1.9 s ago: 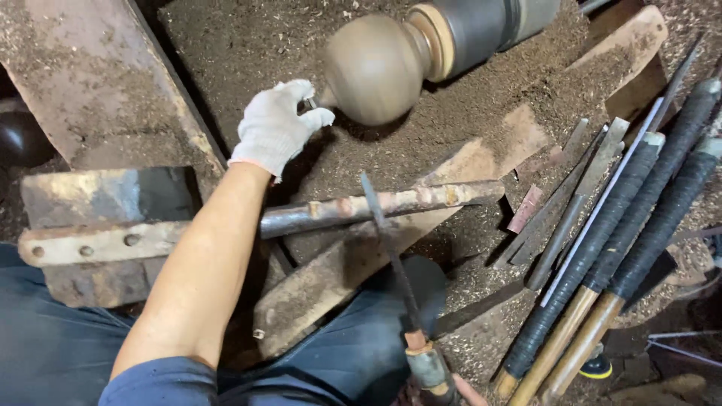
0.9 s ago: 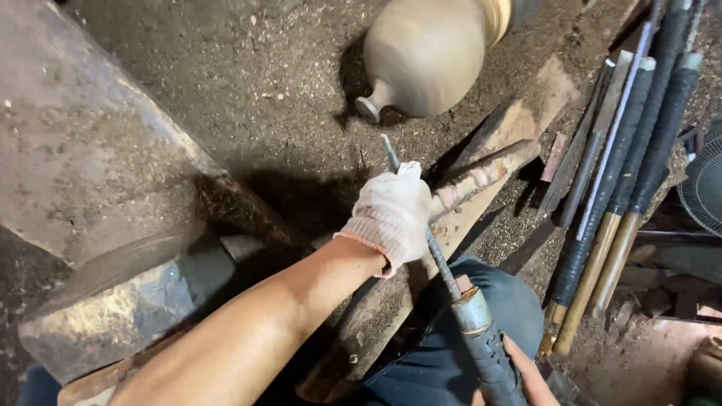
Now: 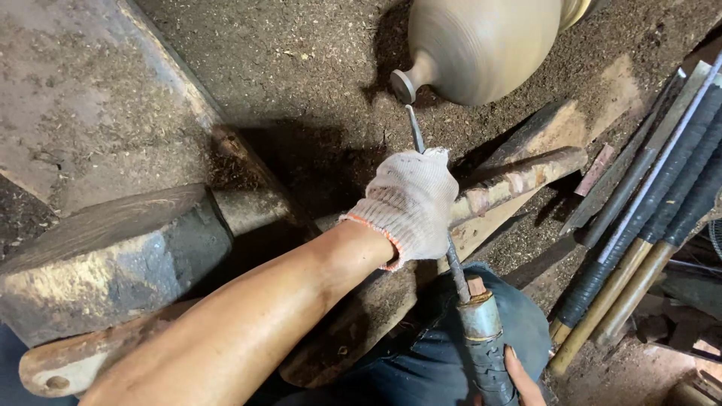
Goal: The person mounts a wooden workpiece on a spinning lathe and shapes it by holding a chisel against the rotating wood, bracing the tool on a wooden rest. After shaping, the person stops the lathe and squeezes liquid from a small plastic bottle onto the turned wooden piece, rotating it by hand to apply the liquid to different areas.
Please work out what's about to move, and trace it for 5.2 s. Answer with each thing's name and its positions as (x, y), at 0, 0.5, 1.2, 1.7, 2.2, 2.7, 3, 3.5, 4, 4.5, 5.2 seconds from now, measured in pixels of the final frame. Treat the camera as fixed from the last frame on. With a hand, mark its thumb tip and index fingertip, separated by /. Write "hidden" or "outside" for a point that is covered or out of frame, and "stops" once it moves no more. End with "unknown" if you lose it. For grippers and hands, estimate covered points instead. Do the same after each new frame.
long turning chisel with black-wrapped handle: (482, 327) (482, 324) (483, 325) (481, 324) (481, 321) (486, 319) (485, 318) (483, 315) (482, 316) (490, 315) (477, 295)
left hand: (438, 228)/(429, 205) (439, 232)/(424, 204) (435, 229)/(427, 203) (432, 233)/(424, 203) (434, 233)/(425, 198) (435, 240)/(422, 193) (434, 242)/(426, 202) (435, 238)/(424, 198) (436, 239)/(426, 202) (440, 244)/(430, 204) (437, 211)/(422, 191)
right hand: (510, 349)/(482, 359) (508, 350)/(483, 356) (512, 351)/(484, 360) (510, 346)/(480, 361) (510, 344)/(480, 362) (517, 341)/(488, 342) (517, 340)/(485, 341) (513, 339)/(483, 352) (512, 337)/(479, 355) (516, 330)/(491, 332) (505, 331)/(482, 333)

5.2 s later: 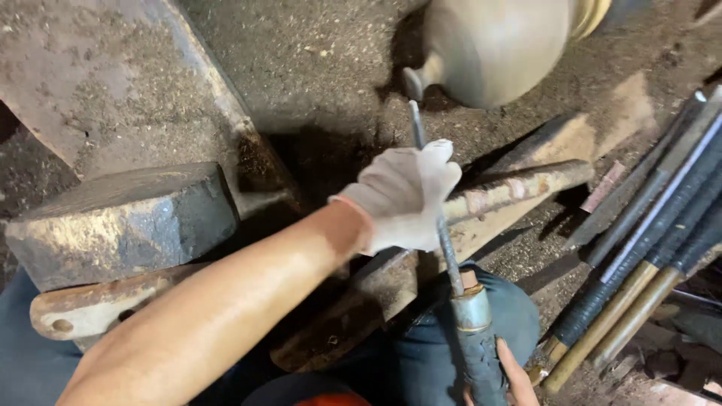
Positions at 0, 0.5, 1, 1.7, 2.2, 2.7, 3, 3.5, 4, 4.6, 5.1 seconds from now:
long turning chisel with black-wrapped handle: (473, 319) outside outside outside stops
round turned wooden vase: (496, 43) (496, 43) (496, 43) (496, 43) (496, 43) (496, 43) (496, 43) (496, 43) (429, 30) (443, 37) (490, 40)
long notched tool rest bar: (457, 206) (457, 206) (457, 206) (331, 196) (335, 253) (347, 235) (346, 227) stops
left hand: (427, 218)/(414, 197) (405, 41)/(407, 61) (390, 63)/(395, 71) (296, 235)/(286, 219) (311, 292)/(286, 238) (347, 283)/(313, 241) (378, 118)/(356, 67) (413, 81)/(393, 34) (351, 85)/(330, 53) (406, 97)/(375, 17) (536, 63)/outside
right hand: (501, 362)/(477, 362) outside (699, 241)/outside (680, 178)/outside unknown

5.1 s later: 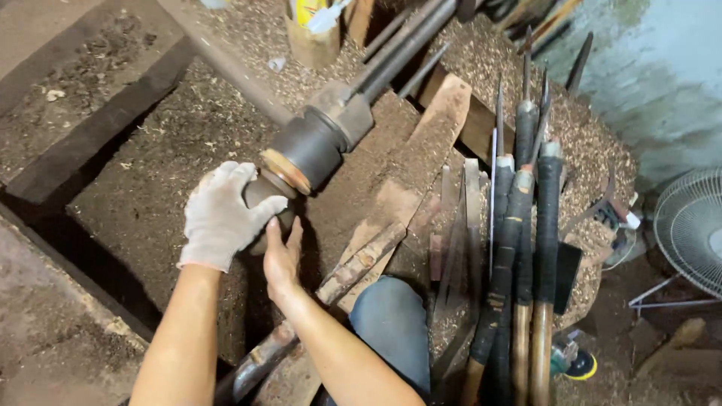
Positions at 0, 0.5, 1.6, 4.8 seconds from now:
round turned wooden vase: (257, 203) (264, 201) (262, 197) (244, 193)
left hand: (283, 203)/(250, 167) (288, 198)/(246, 163) (283, 202)/(236, 171) (280, 230)/(224, 183)

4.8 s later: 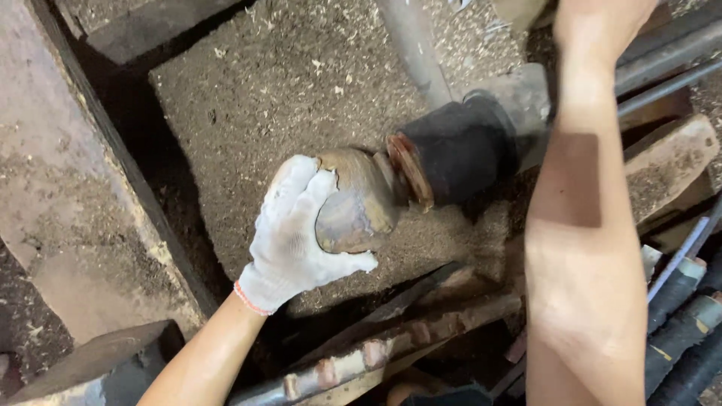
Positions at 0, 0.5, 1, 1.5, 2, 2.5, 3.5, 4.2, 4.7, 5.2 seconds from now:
small plastic squeeze bottle: hidden (492, 225) (439, 224) (440, 219) (445, 230) (441, 228) (442, 216) (437, 203) (467, 214) (214, 264)
left hand: (367, 263)/(328, 178) (376, 260)/(332, 167) (377, 264)/(331, 169) (377, 265)/(332, 170) (376, 264)/(332, 171) (374, 266)/(331, 169) (370, 264)/(331, 174) (366, 263)/(327, 175) (362, 252)/(322, 194) (252, 270)/(240, 252)

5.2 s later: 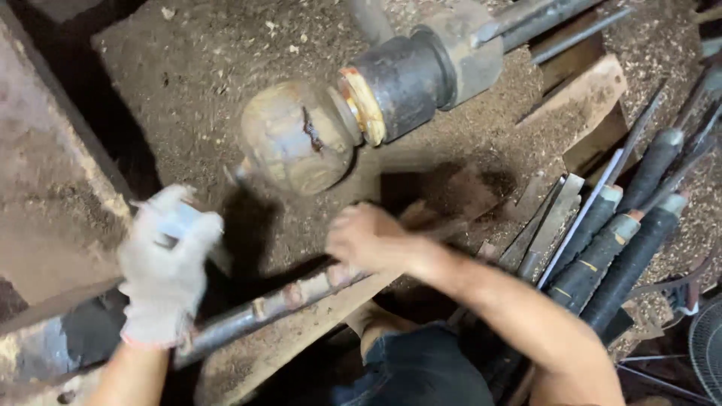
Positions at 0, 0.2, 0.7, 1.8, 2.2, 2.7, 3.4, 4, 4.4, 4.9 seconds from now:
round turned wooden vase: (297, 136) (297, 136) (297, 136) (273, 154) (278, 157) (283, 148) (277, 154) (279, 147) stops
small plastic squeeze bottle: (175, 221) (140, 212) (162, 208) (171, 212) (172, 214) (165, 211) (165, 211) (164, 208) (167, 209) (167, 216)
left hand: (214, 223)/(200, 211) (182, 208)/(159, 197) (193, 206)/(174, 195) (201, 212)/(195, 223) (200, 211)/(191, 212) (194, 212)/(189, 217) stops
right hand: (331, 253)/(327, 241) (365, 206)/(353, 196) (402, 185)/(388, 175) (245, 147)/(245, 105) (228, 132)/(238, 111) (261, 70)/(245, 44) (212, 134)/(237, 103) (255, 184)/(279, 88) (250, 234)/(227, 201) (289, 211)/(300, 132)

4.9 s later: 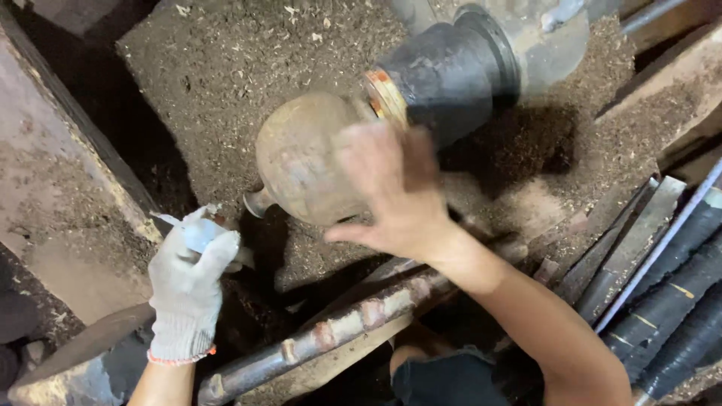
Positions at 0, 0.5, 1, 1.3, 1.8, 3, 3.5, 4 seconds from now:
small plastic squeeze bottle: (201, 235) (204, 237) (243, 237) (259, 215) (267, 207) (274, 219) (286, 233) (274, 238)
left hand: (231, 231)/(225, 237) (233, 240)/(215, 220) (279, 247)/(221, 199) (300, 219)/(259, 176) (309, 210)/(264, 169) (314, 223)/(273, 186) (323, 235)/(281, 196) (315, 240)/(270, 205)
right hand: (326, 231)/(339, 142) (334, 244)/(326, 148) (421, 196)/(476, 135) (441, 178)/(483, 134) (439, 174)/(478, 136) (440, 174)/(475, 141) (440, 174)/(474, 141) (387, 123)/(381, 88)

